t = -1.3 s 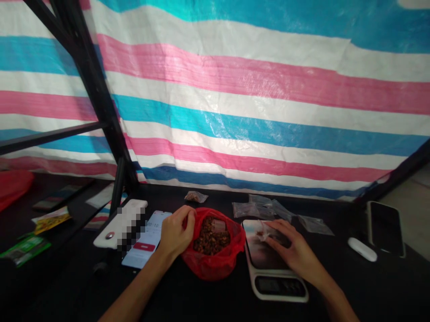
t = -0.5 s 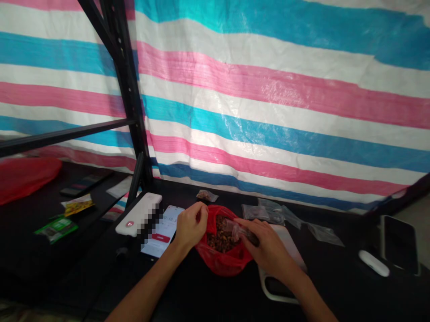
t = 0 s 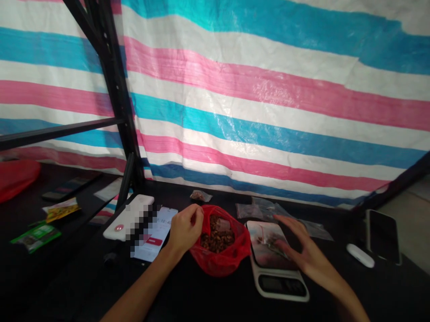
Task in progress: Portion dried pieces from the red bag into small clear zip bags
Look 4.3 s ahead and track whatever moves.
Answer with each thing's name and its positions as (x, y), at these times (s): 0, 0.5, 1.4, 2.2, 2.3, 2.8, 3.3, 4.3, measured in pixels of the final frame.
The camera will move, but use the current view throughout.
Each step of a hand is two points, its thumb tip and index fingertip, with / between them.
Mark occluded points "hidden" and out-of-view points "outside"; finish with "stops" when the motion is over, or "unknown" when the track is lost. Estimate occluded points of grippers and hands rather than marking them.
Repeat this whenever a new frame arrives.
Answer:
small clear zip bag: (273, 244) (275, 245) (271, 225) (220, 228) (221, 229) (221, 227) (221, 230) (220, 231)
left hand: (200, 209)/(202, 219) (200, 208)/(202, 218) (211, 218)/(212, 227) (214, 211)/(221, 211) (215, 212)/(222, 213) (219, 212)/(222, 219) (222, 215)/(227, 220) (222, 219)/(221, 223)
right hand: (279, 238)/(275, 220) (292, 235)/(288, 234) (267, 229)/(266, 215) (224, 218)/(225, 206) (225, 216)/(228, 204) (229, 212)/(232, 209) (229, 214)/(230, 208) (224, 221)/(222, 210)

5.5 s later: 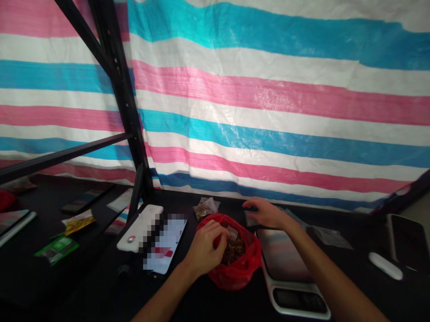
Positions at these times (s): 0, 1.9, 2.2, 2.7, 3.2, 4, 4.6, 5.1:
small clear zip bag: (253, 217) (205, 214) (211, 219) (214, 228) (209, 219) (198, 220) (215, 233) (217, 234)
small clear plastic scoop cup: (232, 234) (232, 234) (231, 231) hidden hidden hidden (228, 231) (224, 229)
left hand: (226, 234)/(232, 241) (208, 214)/(207, 207) (218, 228)/(215, 215) (213, 231)/(221, 223) (213, 222)/(216, 217) (207, 217)/(204, 209) (217, 237)/(222, 218) (220, 237)/(226, 222)
right hand: (247, 215)/(243, 208) (261, 282)/(251, 288) (232, 236)/(228, 228) (246, 231)/(232, 223) (247, 237)/(235, 232) (229, 240)/(222, 229) (229, 238)/(221, 221) (232, 238)/(219, 229)

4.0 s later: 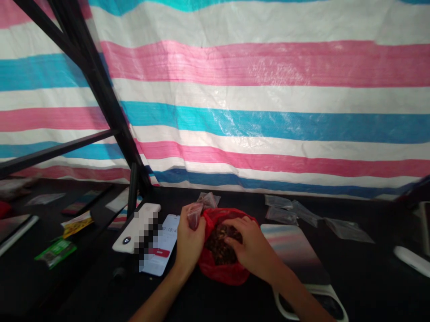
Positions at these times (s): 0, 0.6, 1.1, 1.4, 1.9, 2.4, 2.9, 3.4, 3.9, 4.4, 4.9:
small clear zip bag: (194, 217) (213, 230) (215, 231) (217, 231) (217, 234) (221, 231) (229, 231) (238, 225) (226, 234) (197, 215) (209, 228)
small clear plastic scoop cup: hidden (226, 229) (220, 227) (221, 226) (224, 228) (230, 221) (234, 222) (234, 226) (234, 230) (234, 234) (241, 231)
left hand: (203, 214)/(199, 206) (215, 234)/(219, 214) (218, 234)/(225, 218) (220, 232)/(225, 217) (219, 233)/(224, 215) (224, 238)/(224, 218) (224, 232)/(227, 227) (225, 234)/(228, 233) (231, 236)/(232, 221) (205, 214)/(200, 206) (215, 232)/(214, 228)
right hand: (229, 237)/(221, 226) (227, 236)/(218, 218) (230, 236)/(215, 228) (225, 235)/(218, 223) (230, 236)/(221, 225) (231, 228)/(228, 219) (235, 223)/(230, 220) (249, 217)/(243, 205) (230, 235)/(223, 224) (241, 240)/(231, 235) (244, 235)/(235, 230)

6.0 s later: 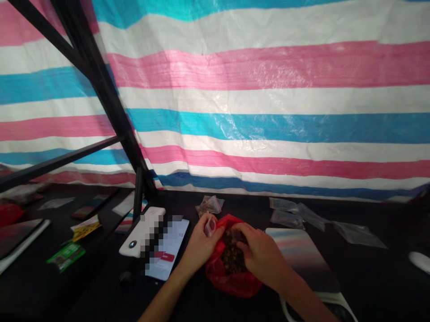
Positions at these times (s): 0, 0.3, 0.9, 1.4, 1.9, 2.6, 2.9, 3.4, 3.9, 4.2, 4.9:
small clear zip bag: (210, 227) (212, 227) (219, 237) (201, 225) (212, 237) (210, 229) (216, 233) (219, 238) (214, 242) (209, 232) (209, 231)
small clear plastic scoop cup: (237, 237) (233, 224) (227, 233) (239, 242) (244, 240) (242, 237) (236, 225) (225, 234) (242, 244) (239, 241) (232, 234)
red plastic bag of dried pieces: (232, 257) (233, 258) (233, 258) (233, 258) (239, 250) (239, 247) (241, 250) (241, 250) (239, 248) (240, 244) (241, 249)
left hand: (223, 225)/(218, 224) (219, 224)/(219, 223) (225, 239)/(228, 232) (209, 218)/(203, 224) (225, 243)/(217, 235) (223, 228)/(217, 226) (224, 230)/(223, 232) (226, 237)/(226, 233) (229, 242)/(222, 235) (226, 235)/(214, 226) (223, 235)/(216, 231)
right hand: (243, 245)/(232, 235) (242, 234)/(233, 221) (230, 241)/(221, 226) (245, 248)/(237, 243) (254, 246)/(240, 241) (243, 243)/(230, 234) (242, 233)/(230, 221) (233, 236)/(220, 225) (251, 247)/(237, 245) (244, 245)/(239, 241) (241, 238)/(226, 228)

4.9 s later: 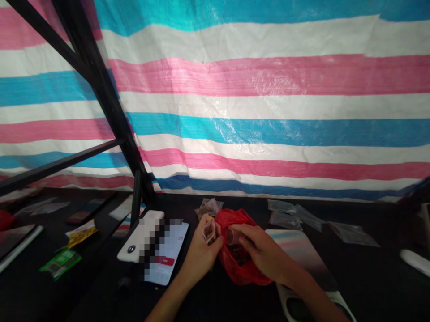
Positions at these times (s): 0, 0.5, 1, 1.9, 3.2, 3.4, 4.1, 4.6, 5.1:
small clear zip bag: (210, 233) (220, 243) (210, 241) (212, 255) (220, 238) (211, 236) (218, 245) (280, 233) (294, 247)
small clear plastic scoop cup: (232, 236) (225, 236) (243, 249) (238, 244) (238, 224) (241, 244) (241, 247) stops
red plastic bag of dried pieces: (243, 249) (243, 249) (243, 249) (240, 250) (244, 254) (244, 254) (244, 254) (246, 257) (240, 256)
left hand: (224, 238)/(217, 233) (230, 240)/(229, 240) (223, 234)/(215, 237) (224, 242)/(220, 239) (229, 236)/(224, 237) (221, 228)/(216, 233) (226, 245)/(229, 233) (236, 248)/(233, 228) (218, 235)/(226, 230)
right hand: (241, 240)/(227, 231) (239, 239)/(224, 233) (253, 246)/(238, 249) (250, 248)/(237, 240) (245, 233)/(235, 221) (247, 244)/(235, 239) (218, 276)/(217, 238) (279, 238)/(273, 224) (334, 257)/(331, 241)

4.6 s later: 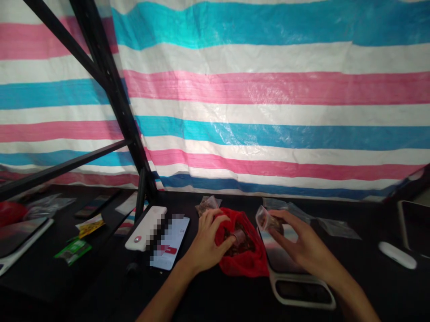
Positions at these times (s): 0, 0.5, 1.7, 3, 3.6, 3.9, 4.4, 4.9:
small clear zip bag: (270, 223) (283, 237) (283, 235) (284, 240) stops
left hand: (232, 238)/(230, 220) (216, 227)/(224, 223) (203, 215)/(206, 210) (199, 212)/(205, 212) (212, 224)/(218, 226) (207, 220)/(212, 222) (205, 219)/(211, 222) (201, 217)/(207, 218)
right hand: (269, 227)/(265, 215) (316, 243)/(314, 231) (278, 239)/(275, 225) (292, 244)/(284, 220) (317, 232)/(313, 226) (305, 237)/(299, 231) (298, 238)/(292, 227) (279, 238)/(274, 228)

